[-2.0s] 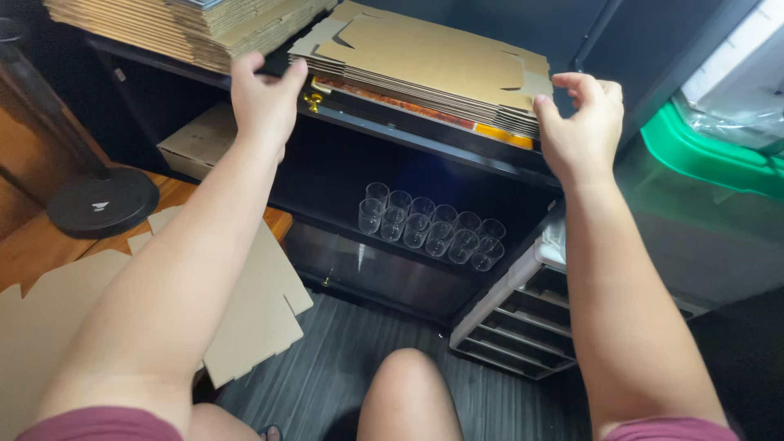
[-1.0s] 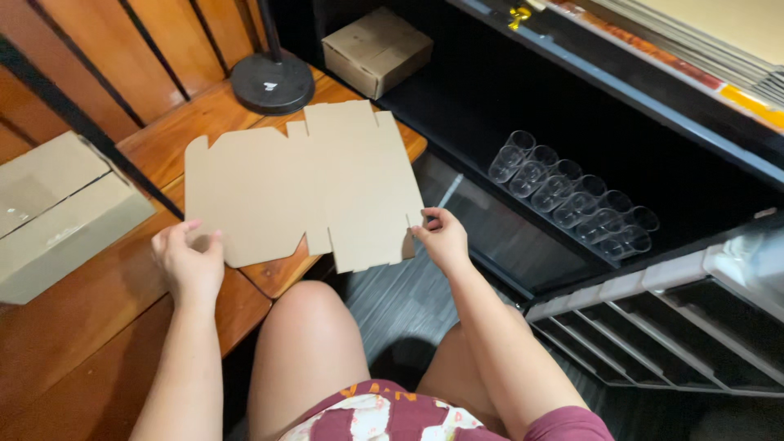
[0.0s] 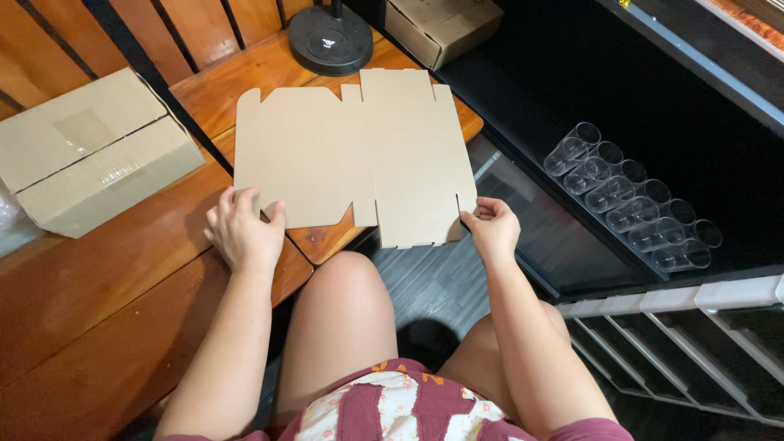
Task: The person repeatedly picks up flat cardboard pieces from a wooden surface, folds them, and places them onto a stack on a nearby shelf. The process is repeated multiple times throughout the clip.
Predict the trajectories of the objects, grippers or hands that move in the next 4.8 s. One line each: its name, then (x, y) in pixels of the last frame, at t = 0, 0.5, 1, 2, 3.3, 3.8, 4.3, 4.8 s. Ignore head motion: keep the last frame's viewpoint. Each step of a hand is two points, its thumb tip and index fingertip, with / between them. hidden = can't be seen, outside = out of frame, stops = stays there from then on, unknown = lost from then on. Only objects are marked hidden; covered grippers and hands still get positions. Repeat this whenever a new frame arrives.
flat die-cut cardboard box blank: (358, 157) (365, 157) (368, 157) (398, 160) (379, 157) (357, 162) (356, 162) (369, 161)
left hand: (280, 208)/(256, 194) (279, 207)/(255, 195) (280, 206)/(256, 194) (303, 210)/(300, 196) (305, 210)/(304, 195) (306, 210)/(296, 191) (305, 210)/(297, 193) (299, 173)/(271, 160)
right hand: (460, 216)/(477, 202) (456, 200)/(473, 192) (454, 212)/(475, 199) (493, 214)/(514, 207) (432, 214)/(436, 181) (427, 200)/(438, 188) (399, 195)/(403, 183) (419, 200)/(421, 173)

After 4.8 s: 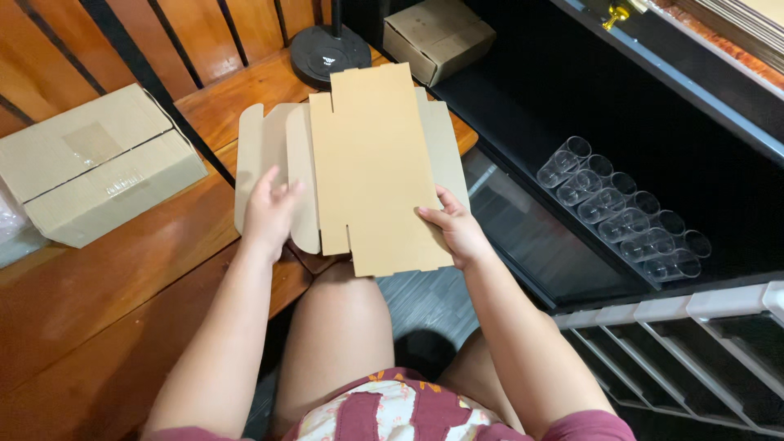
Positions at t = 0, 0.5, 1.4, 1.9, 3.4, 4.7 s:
flat die-cut cardboard box blank: (370, 172) (394, 164) (394, 108) (449, 61) outside outside
left hand: (301, 184)/(274, 171) (336, 128)/(322, 121) (328, 121)/(310, 119) (334, 127)/(306, 93) outside outside
right hand: (417, 210)/(419, 184) (509, 191)/(465, 188) (440, 197)/(469, 165) (525, 186)/(567, 138) outside outside

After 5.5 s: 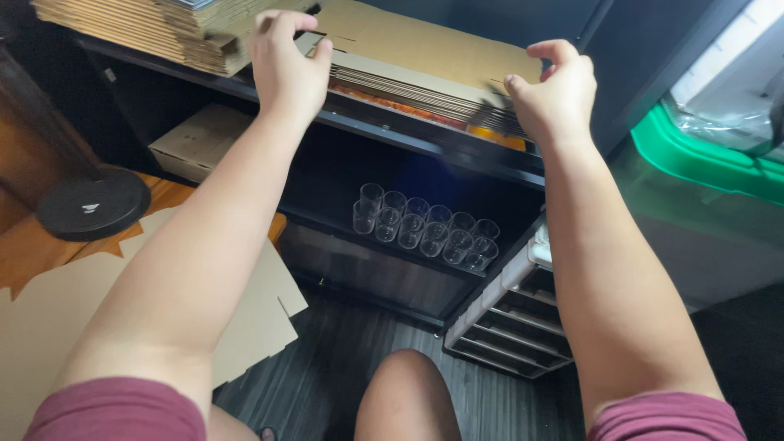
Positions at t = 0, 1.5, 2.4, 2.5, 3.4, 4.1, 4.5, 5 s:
flat die-cut cardboard box blank: (141, 306) (141, 306) (113, 324) (113, 323) (104, 325) (99, 324) (104, 322) (106, 319)
left hand: (323, 42)/(315, 26) outside outside outside outside outside (6, 438)/outside outside
right hand: (512, 76)/(526, 54) (217, 330)/(218, 308) (218, 332)/(218, 306) stops

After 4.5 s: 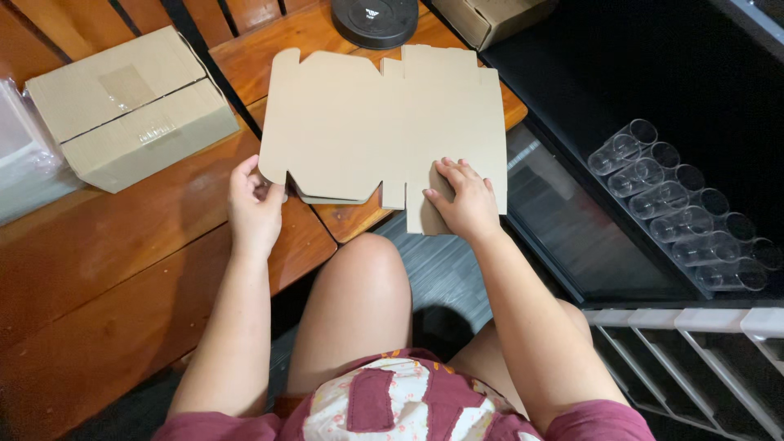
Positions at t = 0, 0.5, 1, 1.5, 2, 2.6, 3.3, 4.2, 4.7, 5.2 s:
flat die-cut cardboard box blank: (388, 131) (391, 130) (411, 129) (472, 107) (479, 127) (497, 131) (456, 80) (435, 96) (540, 69) outside
left hand: (279, 180)/(255, 160) (271, 162)/(279, 160) (376, 120)/(358, 103) (444, 143)/(431, 133) (444, 147)/(422, 137) (465, 134)/(452, 126) (458, 119)/(432, 113) (339, 96)/(335, 92) (364, 106)/(370, 102) outside
right hand: (429, 192)/(436, 165) (429, 193)/(434, 170) (392, 202)/(424, 155) (436, 185)/(461, 168) (464, 181)/(473, 173) (501, 181)/(514, 171) (523, 167)/(530, 167) (509, 178)/(532, 168) (666, 202)/(702, 176) outside

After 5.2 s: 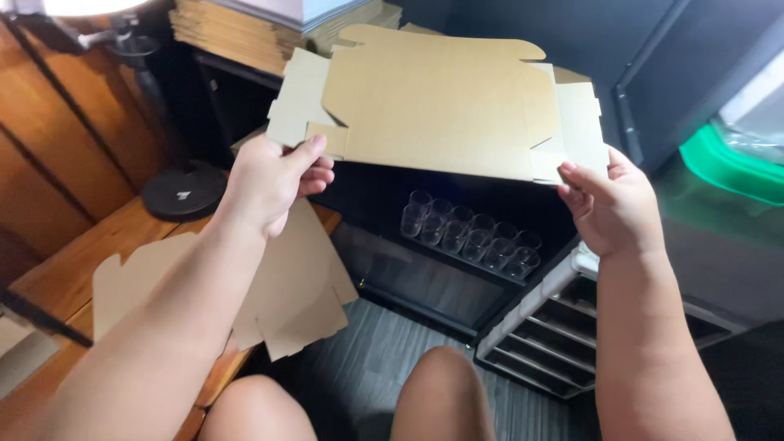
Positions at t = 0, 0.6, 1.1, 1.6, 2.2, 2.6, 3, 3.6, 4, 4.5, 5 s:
flat die-cut cardboard box blank: (439, 108) (494, 57) (487, 68) (488, 73) (485, 87) stops
flat die-cut cardboard box blank: (239, 294) (239, 294) (239, 294) (239, 294) (239, 294) (239, 294) (239, 294) (239, 294) (213, 287) stops
left hand: (322, 137)/(324, 151) (393, 46)/(395, 69) (394, 52)/(394, 67) (393, 64)/(389, 75) (364, 103)/(327, 91) (236, 259)/(215, 249) (137, 370)/(97, 364) (143, 391)/(90, 384) (138, 390)/(93, 383) (135, 388)/(96, 384) (105, 361)/(87, 371)
right hand: (565, 166)/(573, 148) (590, 107)/(640, 73) (573, 109)/(584, 95) (572, 114)/(586, 106) (573, 100)/(590, 79) (425, 184)/(428, 174) (324, 274)/(323, 263) (268, 323)/(263, 300) stops

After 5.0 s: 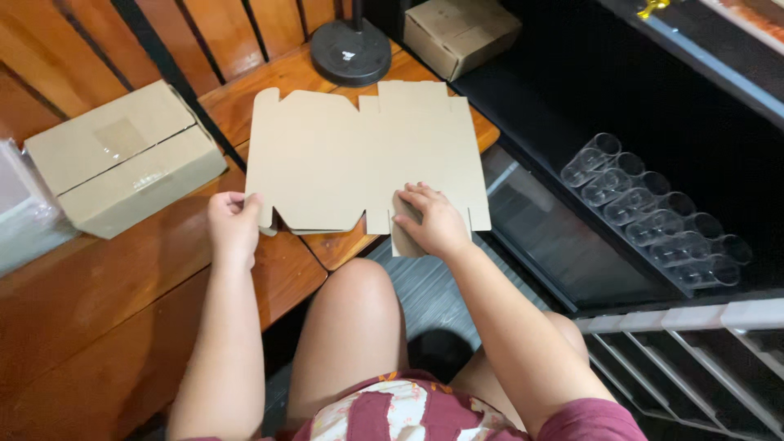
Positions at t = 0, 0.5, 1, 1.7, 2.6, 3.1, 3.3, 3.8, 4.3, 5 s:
flat die-cut cardboard box blank: (374, 163) (373, 166) (371, 167) (376, 171) (412, 163) (413, 164) (416, 168) (427, 171) (437, 175) (470, 166)
left hand: (259, 196)/(244, 198) (272, 201)/(248, 177) (269, 201)/(245, 178) (276, 209)/(250, 187) (344, 202)/(331, 191) (392, 209)/(386, 199) (399, 210)/(391, 199) (418, 204)/(405, 192) (368, 187)/(363, 163) (367, 216)/(360, 175)
right hand: (397, 219)/(399, 195) (479, 201)/(500, 186) (484, 206)/(500, 199) (492, 212)/(514, 203) (507, 170)/(516, 144) (416, 232)/(418, 206) (419, 244)/(428, 218) (451, 235)/(465, 219) (474, 238)/(490, 217) (532, 247)/(551, 201)

